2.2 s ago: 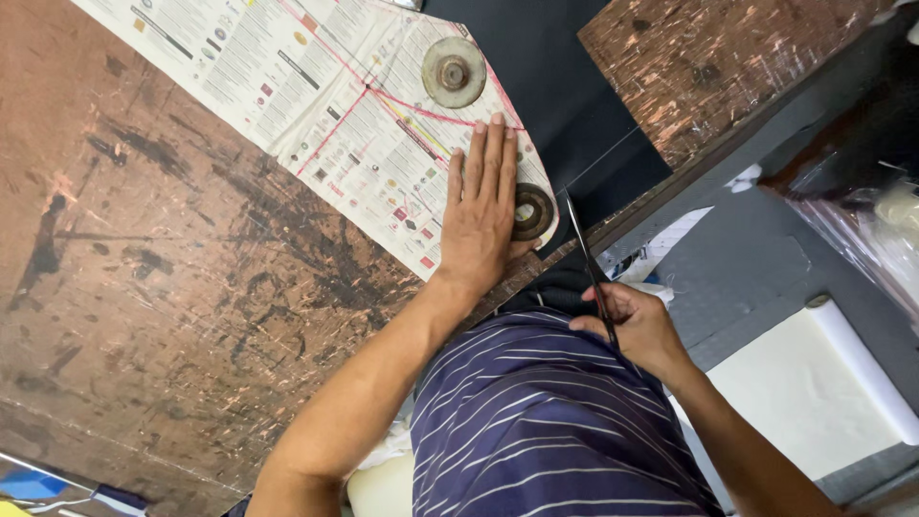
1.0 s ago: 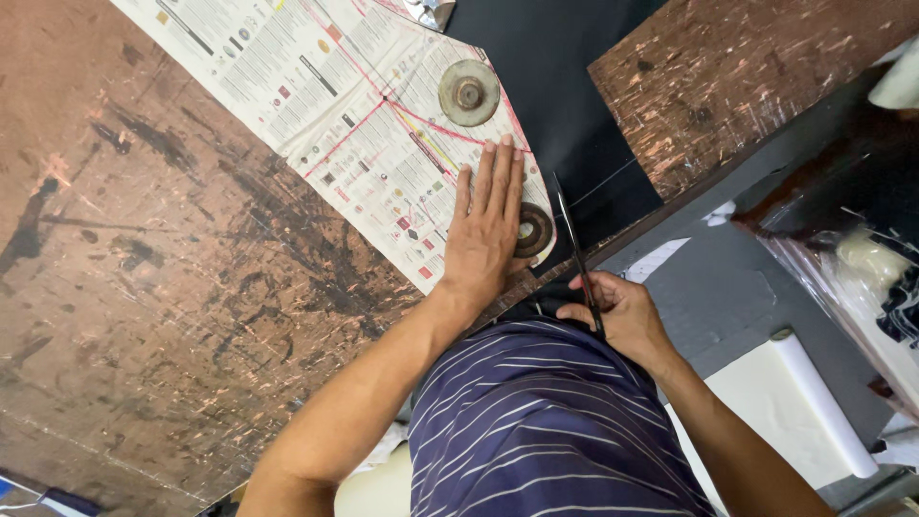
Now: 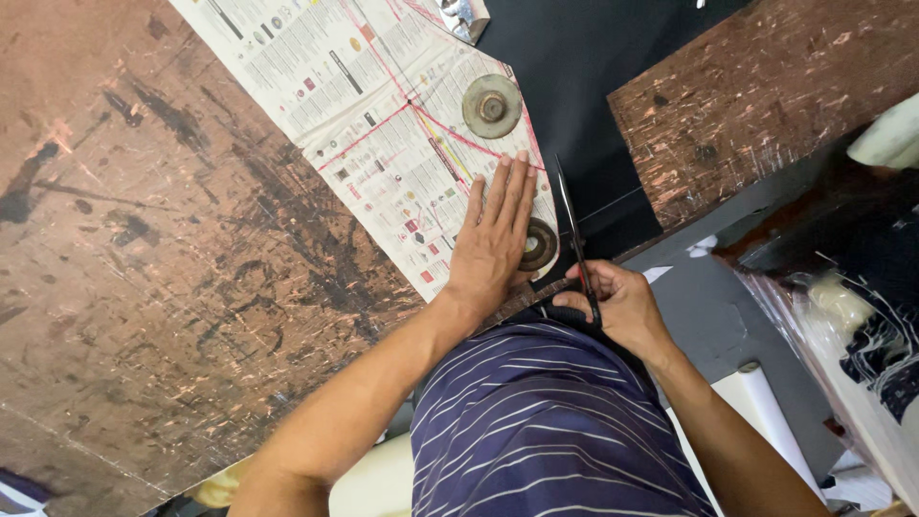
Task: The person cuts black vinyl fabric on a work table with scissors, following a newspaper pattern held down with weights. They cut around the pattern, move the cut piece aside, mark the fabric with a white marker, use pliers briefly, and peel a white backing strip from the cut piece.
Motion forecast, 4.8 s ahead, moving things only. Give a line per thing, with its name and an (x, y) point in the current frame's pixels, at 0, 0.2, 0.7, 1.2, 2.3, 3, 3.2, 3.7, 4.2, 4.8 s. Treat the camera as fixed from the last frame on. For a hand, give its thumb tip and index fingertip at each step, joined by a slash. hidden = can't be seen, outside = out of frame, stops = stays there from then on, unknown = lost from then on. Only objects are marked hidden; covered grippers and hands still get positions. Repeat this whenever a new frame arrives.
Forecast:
red and black handled scissors: (579, 247) (578, 245) (578, 226) (595, 201) (578, 196) (585, 205) (585, 204) (588, 202) (583, 195) (570, 170)
left hand: (517, 276)/(529, 168) (514, 280)/(525, 169) (540, 299)/(533, 161) (481, 6)/outside (489, 37)/(501, 5) (522, 110)/(509, 17) (519, 111)/(509, 18) (538, 118)/(514, 15) (534, 136)/(508, 15) (520, 130)/(495, 10)
right hand: (556, 298)/(566, 280) (554, 297)/(566, 279) (556, 279)/(568, 260) (575, 261)/(586, 241) (560, 247)/(568, 231) (568, 256)/(576, 240) (567, 255)/(576, 239) (570, 254)/(578, 238) (562, 247)/(575, 231) (550, 221)/(560, 206)

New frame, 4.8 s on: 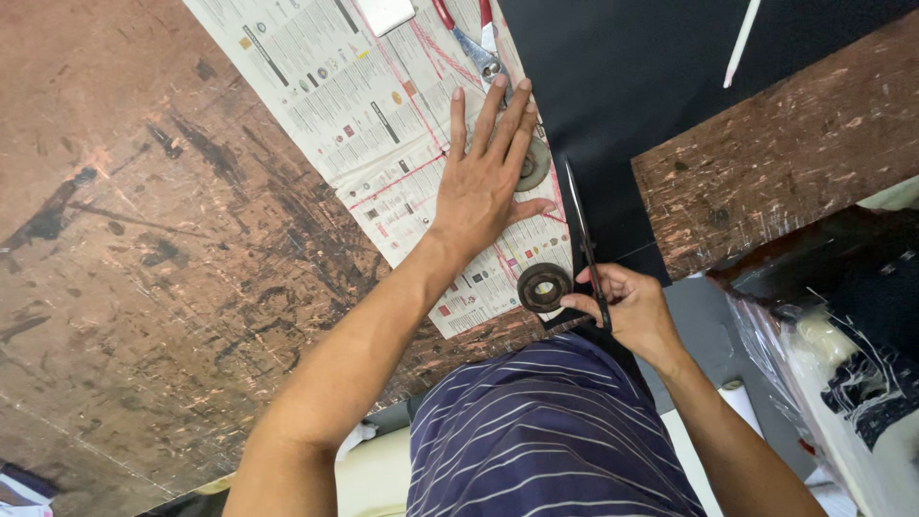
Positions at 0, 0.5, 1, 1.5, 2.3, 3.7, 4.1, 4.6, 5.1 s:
red and black handled scissors: (590, 251) (580, 220) (572, 175) (565, 131) (556, 97) outside outside (534, 6) outside
left hand: (546, 216)/(532, 106) (537, 203)/(523, 90) (533, 188)/(514, 72) (532, 173)/(513, 53) (492, 12)/outside outside outside outside outside
right hand: (567, 301)/(578, 285) (558, 272)/(569, 256) (551, 232)/(559, 216) (543, 189)/(554, 172) (540, 166)/(551, 150) (511, 69)/(521, 53) (523, 73)/(532, 57) (518, 79)/(527, 63) (503, 61)/(515, 45)

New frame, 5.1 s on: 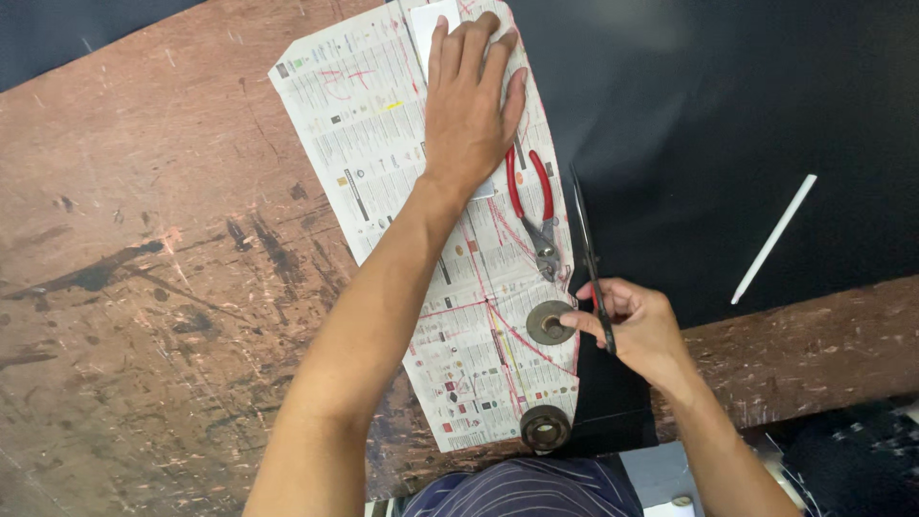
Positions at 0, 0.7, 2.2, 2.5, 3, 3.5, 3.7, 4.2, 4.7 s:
red and black handled scissors: (592, 263) (578, 214) (544, 92) (544, 72) (555, 61) (582, 17) (589, 9) outside outside
left hand: (518, 73)/(513, 32) (512, 64)/(502, 23) (494, 39)/outside (495, 33)/outside (493, 29)/outside (485, 22)/outside (487, 22)/outside (474, 8)/outside (466, 1)/outside
right hand: (568, 321)/(578, 303) (557, 275)/(567, 259) (526, 153)/(538, 143) (528, 137)/(540, 127) (549, 125)/(559, 112) (589, 77)/(605, 69) (603, 69)/(620, 50) (630, 30)/(632, 4) (628, 8)/outside

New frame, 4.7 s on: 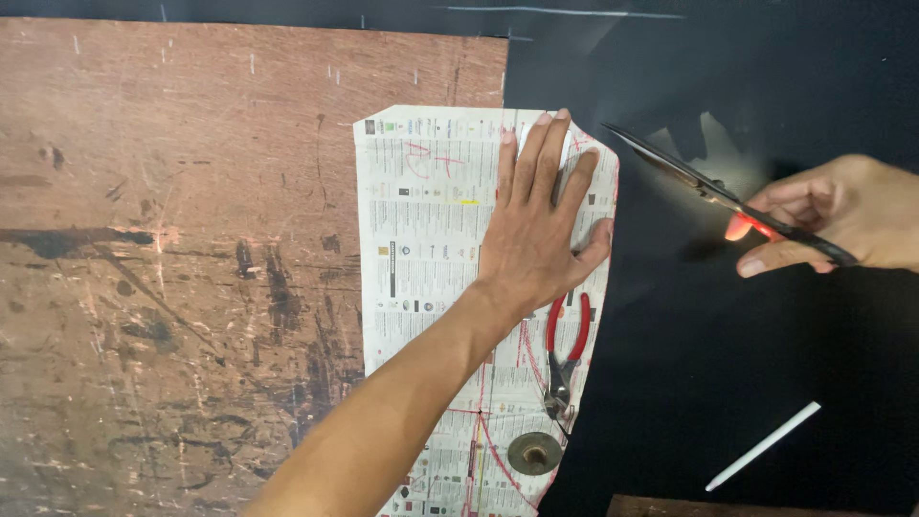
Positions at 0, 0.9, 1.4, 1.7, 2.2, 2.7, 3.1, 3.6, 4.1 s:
red and black handled scissors: (722, 198) (655, 233) (597, 253) (569, 255) (540, 207) (528, 181) (519, 182) (523, 191) (494, 205)
left hand: (611, 227)/(589, 153) (557, 218)/(560, 151) (535, 226)/(531, 163) (517, 223)/(521, 162) (499, 222)/(507, 149) (498, 219)/(505, 142) (479, 215)/(489, 143) (403, 110)/(399, 39) (312, 97)/(304, 29)
right hand: (748, 272)/(746, 236) (651, 307)/(664, 291) (578, 322)/(586, 307) (539, 315)/(549, 309) (507, 273)/(520, 266) (494, 245)/(507, 240) (486, 243)/(497, 238) (486, 255)/(499, 249) (463, 265)/(477, 267)

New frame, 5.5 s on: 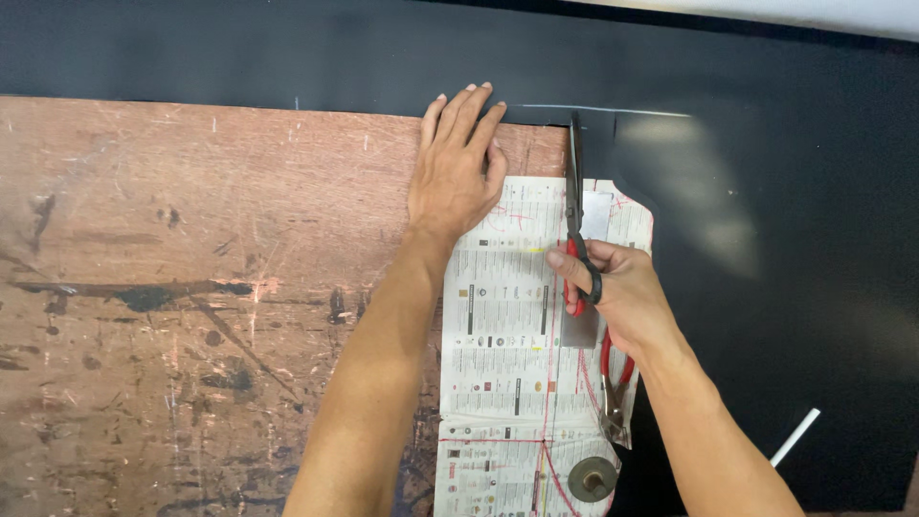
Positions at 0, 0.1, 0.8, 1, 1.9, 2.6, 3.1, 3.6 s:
red and black handled scissors: (574, 223) (575, 220) (574, 217) (575, 215) (710, 166) (727, 116) (724, 121) (707, 117)
left hand: (492, 144)/(498, 107) (492, 145)/(500, 106) (492, 147)/(498, 107) (493, 146)/(498, 106) (524, 133)/(535, 94) (553, 128)/(563, 92) (553, 131)/(564, 95) (547, 133)/(558, 97)
right hand: (550, 260)/(552, 262) (549, 259)/(551, 262) (548, 255)/(551, 257) (549, 253)/(552, 256) (752, 213)/(729, 197) (779, 150)/(747, 129) (775, 156)/(750, 135) (757, 155)/(731, 133)

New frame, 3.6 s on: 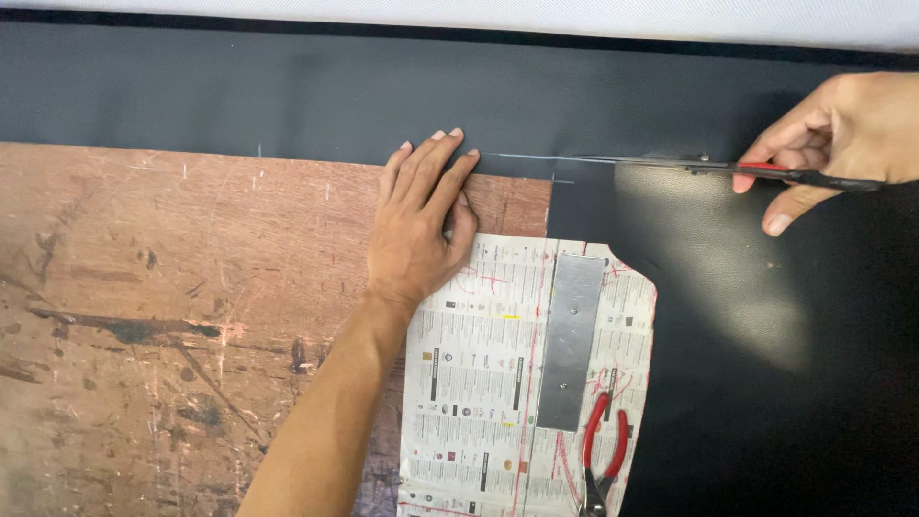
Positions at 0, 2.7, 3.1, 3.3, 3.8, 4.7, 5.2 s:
red and black handled scissors: (715, 167) hidden hidden outside stops
flat rectangular metal plate: (572, 342) outside outside outside outside outside outside
left hand: (459, 199)/(473, 155) outside outside outside outside outside outside

